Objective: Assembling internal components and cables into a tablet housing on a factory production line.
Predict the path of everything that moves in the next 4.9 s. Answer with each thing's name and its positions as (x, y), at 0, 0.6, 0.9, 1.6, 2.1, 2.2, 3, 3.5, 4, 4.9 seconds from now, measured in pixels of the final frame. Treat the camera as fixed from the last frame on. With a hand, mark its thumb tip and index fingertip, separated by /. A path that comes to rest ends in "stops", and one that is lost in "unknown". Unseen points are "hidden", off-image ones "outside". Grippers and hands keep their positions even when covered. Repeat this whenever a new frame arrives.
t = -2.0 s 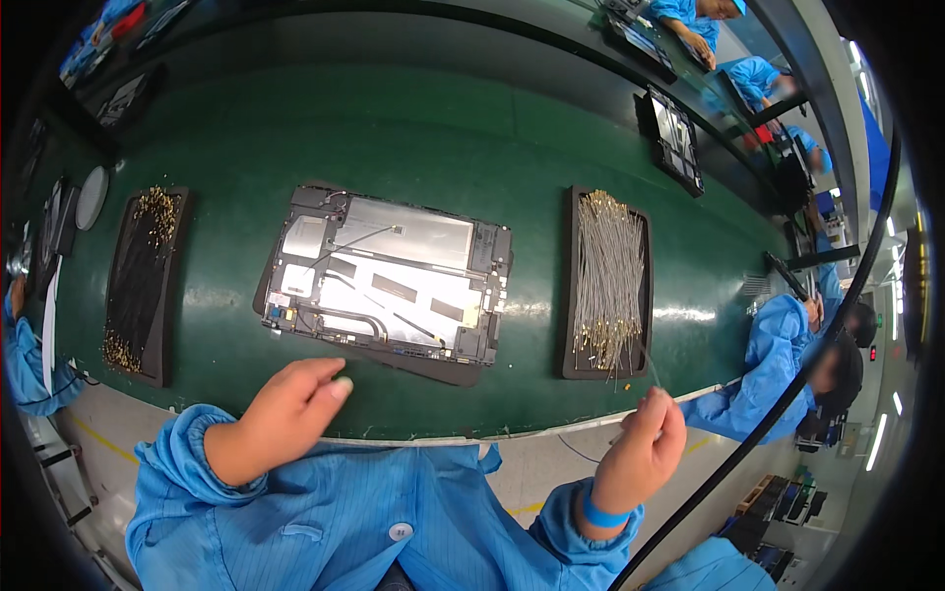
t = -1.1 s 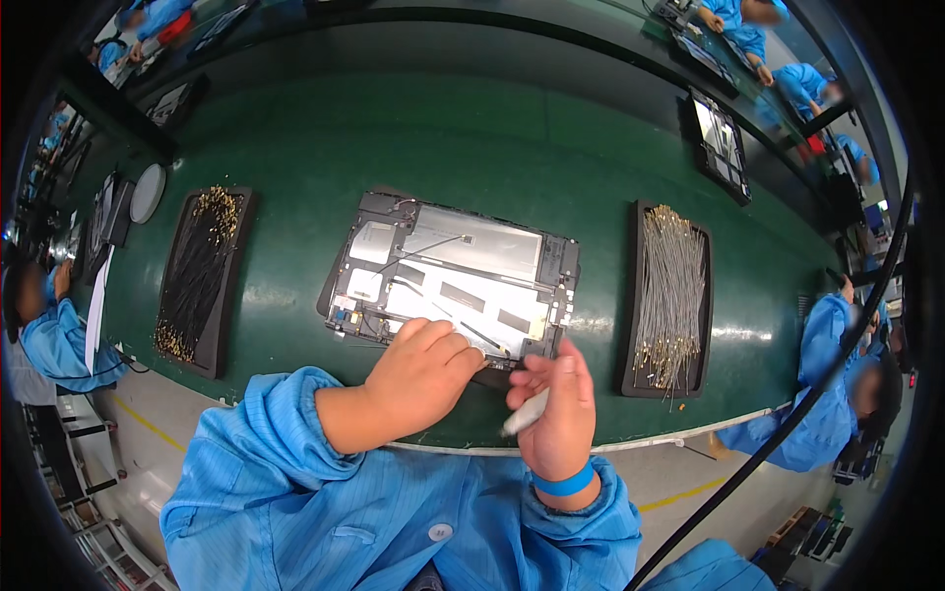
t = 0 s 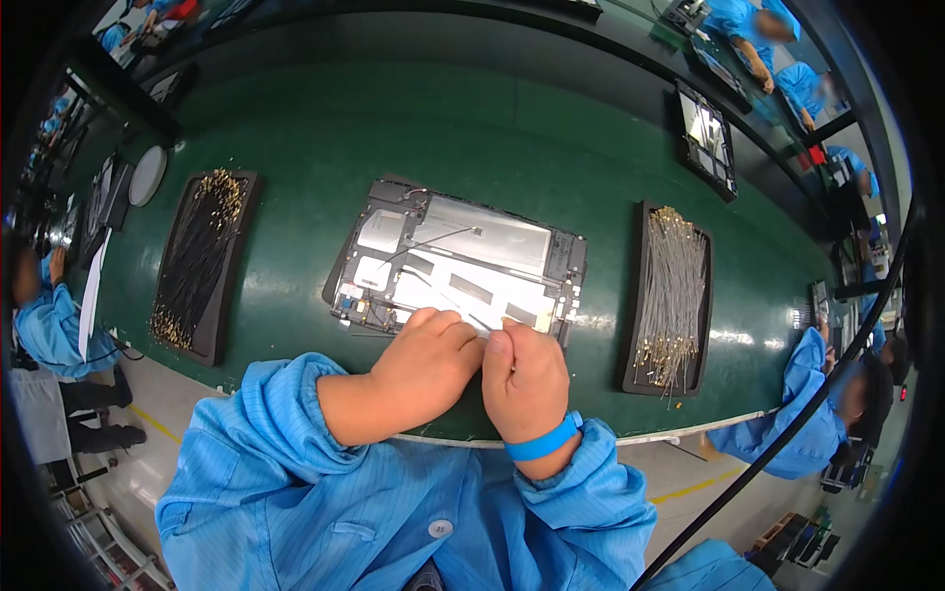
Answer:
open tablet housing on black foam tray: (458, 270) (458, 280) (460, 286) (406, 245) (392, 104) (379, 84) (219, 83) stops
white pen-shaped pressing tool: hidden hidden hidden (543, 374) (525, 375) (522, 377) (447, 319) (422, 311) (424, 320) (419, 322)
left hand: (470, 364)/(482, 350) (353, 302)/(332, 265) (367, 320)/(340, 280) (431, 343)/(414, 289) (425, 153)/(399, 129) (402, 126)/(375, 105) (318, 377)/(307, 356) (298, 357)/(291, 350) stops
right hand: (497, 336)/(506, 324) (554, 368)/(563, 358) (549, 380)/(557, 368) (567, 314)/(540, 324) (547, 320)/(524, 325) (540, 324)/(518, 330) (433, 256)/(422, 266) (399, 262)/(392, 258) (403, 269)/(397, 265) (401, 271)/(393, 272)

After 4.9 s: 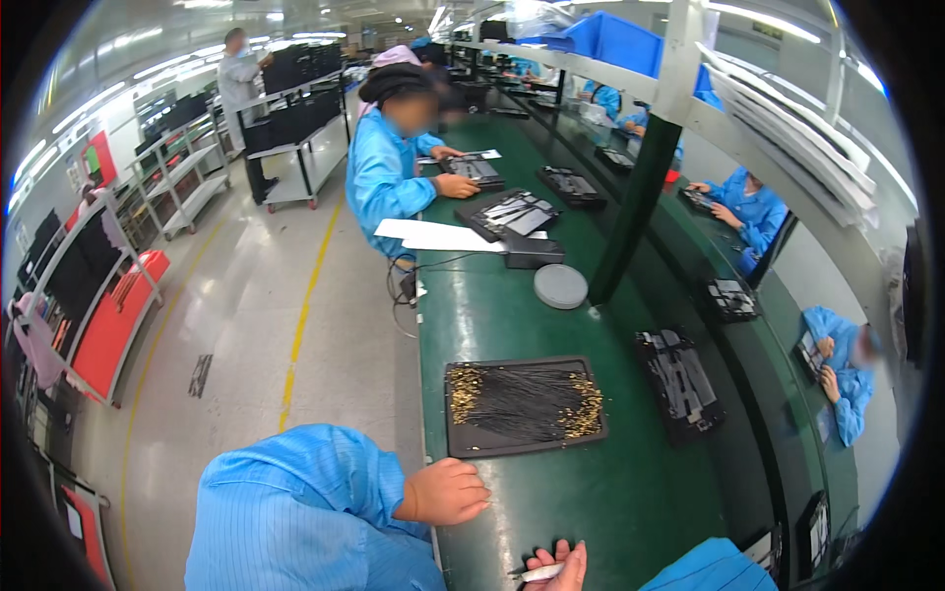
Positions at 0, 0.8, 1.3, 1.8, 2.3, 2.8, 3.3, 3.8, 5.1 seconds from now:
open tablet housing on black foam tray: (762, 553) (762, 553) (762, 553) (760, 514) (743, 512) (668, 526) (564, 564) outside (577, 581)
white pen-shaped pressing tool: (540, 572) (538, 571) (643, 577) hidden hidden hidden outside hidden outside
left hand: (483, 506)/(486, 497) (482, 505)/(485, 497) (480, 503)/(483, 495) (483, 506)/(488, 496) (485, 507)/(489, 497) (494, 508)/(494, 498) (562, 556)/(554, 557) (578, 560)/(571, 561) (498, 572)/(526, 580)
right hand: (575, 551)/(567, 540) (573, 553)/(566, 540) (676, 567)/(665, 560) (723, 557)/(738, 545) (720, 563)/(703, 560) (667, 581)/(637, 583) (570, 583)/(541, 574) outside/(449, 581) outside/(497, 579)

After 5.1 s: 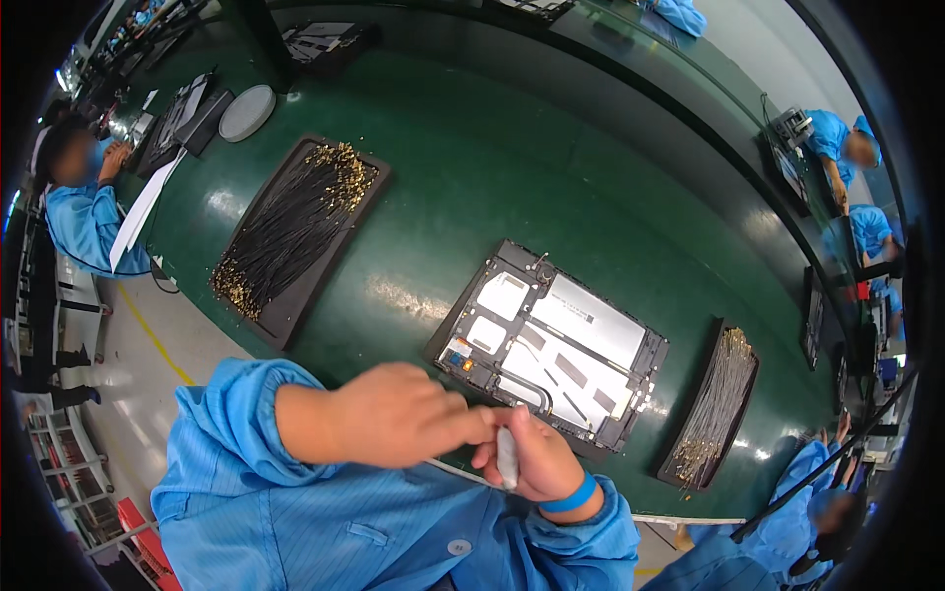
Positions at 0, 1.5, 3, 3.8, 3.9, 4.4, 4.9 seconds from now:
white pen-shaped pressing tool: (506, 455) (550, 418) (558, 375) (551, 373) (541, 371) hidden hidden
thin black cable with gold connectors: (489, 426) (389, 357) hidden hidden hidden hidden hidden
left hand: (449, 425)/(484, 405) (479, 403)/(491, 392) (447, 334)/(457, 354) (448, 408)/(455, 396) (447, 418)/(453, 406) (466, 391)/(468, 394) (413, 344)/(440, 371)
right hand: (513, 408)/(470, 418) (591, 394)/(585, 374) (600, 344)/(557, 355) (594, 350)/(581, 329) (590, 350)/(576, 328) (513, 350)/(513, 327) (678, 427)/(672, 421)

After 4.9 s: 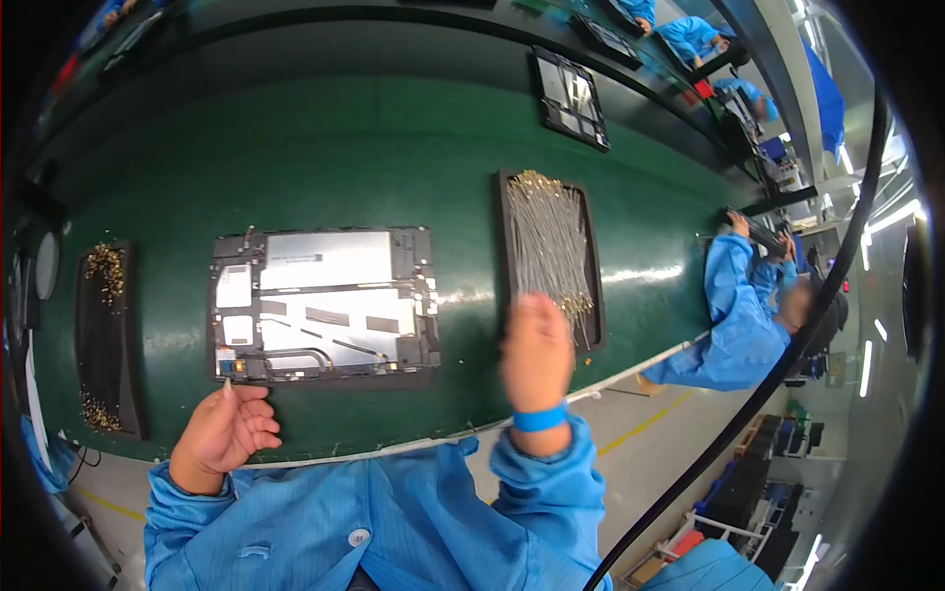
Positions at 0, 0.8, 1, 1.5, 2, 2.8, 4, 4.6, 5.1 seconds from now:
open tablet housing on black foam tray: (325, 306) (325, 306) (325, 306) (325, 306) (325, 306) (325, 306) (257, 204) (207, 85) (207, 85)
open tablet housing on black foam tray: (570, 98) (570, 98) (570, 98) (570, 98) (570, 98) (570, 98) (570, 98) (438, 68) (399, 74)
white pen-shaped pressing tool: hidden (422, 475) (423, 444) (425, 379) (411, 372) (365, 360) (396, 321) (447, 153) (403, 163)
thin gray cable with gold connectors: hidden (382, 471) (324, 391) (366, 374) (368, 371) (361, 369) hidden hidden hidden
left hand: (226, 381)/(261, 390) (363, 480)/(369, 454) (369, 455)/(373, 433) (356, 385)/(358, 371) (356, 385)/(358, 370) (352, 385)/(353, 368) (188, 304)/(171, 287) (213, 306)/(203, 296) (221, 309)/(211, 305)
right hand: (524, 311)/(520, 306) (410, 477)/(406, 469) (392, 441)/(387, 442) (460, 347)/(463, 317) (444, 366)/(457, 331) (360, 372)/(362, 351) (366, 239)/(363, 272) (475, 108)/(456, 123) (418, 112)/(408, 126)

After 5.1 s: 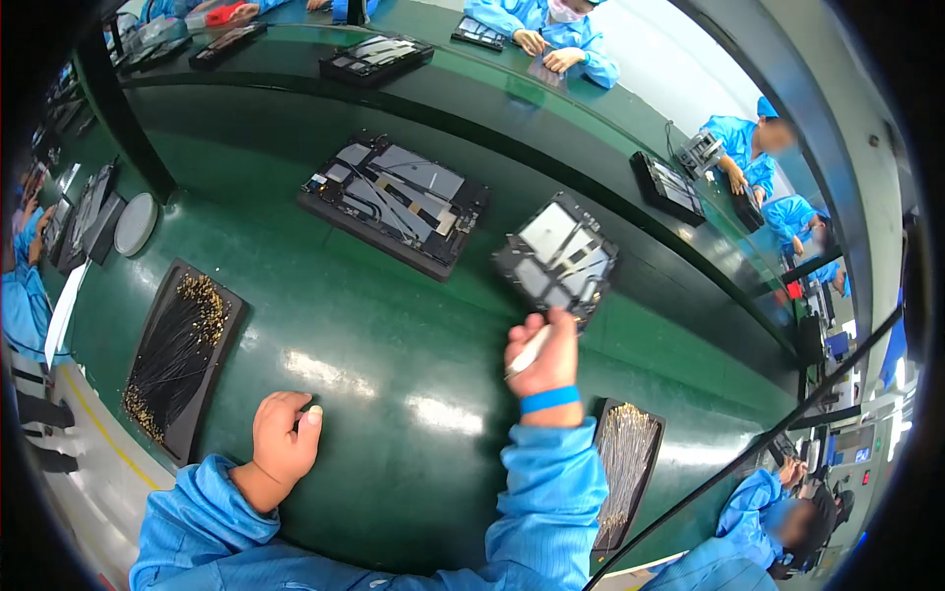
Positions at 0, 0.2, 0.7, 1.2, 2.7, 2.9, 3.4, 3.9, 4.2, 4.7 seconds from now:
open tablet housing on black foam tray: (557, 263) (482, 334) (406, 471) (408, 450) stops
white pen-shaped pressing tool: (529, 352) (437, 458) (375, 587) hidden (404, 561) (406, 526) (387, 510) (390, 496) (392, 487) (389, 484)
thin black cable with gold connectors: hidden hidden hidden hidden (252, 470) (254, 464) (251, 461) (252, 463) (271, 467) (279, 466)
left hand: (318, 414)/(307, 401) (329, 404)/(325, 389) (323, 422)/(326, 409) (189, 342)/(183, 341) (346, 519)/(354, 511) (347, 499)/(352, 491) (345, 502)/(351, 490) (339, 506)/(348, 490) (312, 489)/(313, 491) (297, 458)/(306, 470)
right hand: (559, 309)/(545, 318) (470, 401)/(450, 405) (327, 556)/(322, 541) (337, 513)/(334, 498) (401, 517)/(387, 520) (437, 488)/(426, 470) (410, 516)/(417, 491) (342, 506)/(348, 498) (422, 464)/(412, 451) (420, 466)/(416, 444)

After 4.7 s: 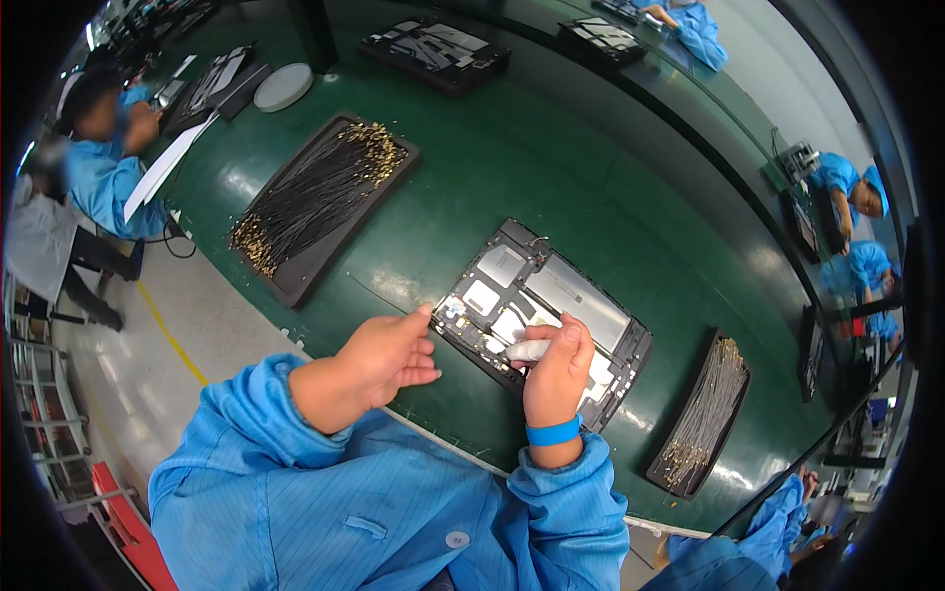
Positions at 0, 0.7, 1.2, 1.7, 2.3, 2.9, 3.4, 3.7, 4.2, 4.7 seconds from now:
white pen-shaped pressing tool: (526, 350) (528, 352) (519, 356) hidden hidden (563, 478) (586, 420) (578, 413) (566, 405) (594, 418)
thin black cable with gold connectors: (411, 315) (462, 371) (458, 364) hidden hidden hidden hidden hidden hidden hidden
thin gray cable with gold connectors: hidden hidden hidden hidden (664, 479) (543, 413) (537, 396) (539, 396) (540, 395) hidden
left hand: (433, 310)/(432, 331) (458, 388)/(462, 387) (459, 380)/(462, 373) (444, 343)/(449, 355) (479, 407)/(478, 390) (528, 424)/(540, 413) (520, 400)/(534, 391) (521, 402)/(533, 393) (522, 402)/(532, 394) (480, 262)/(485, 246)
right hand: (569, 327)/(559, 315) (571, 329)/(560, 315) (555, 322)/(545, 308) (542, 319)/(537, 311) (645, 500)/(646, 500) (584, 435)/(570, 430) (620, 426)/(626, 405) (602, 422)/(615, 403) (573, 400)/(578, 392) (631, 397)/(625, 383)

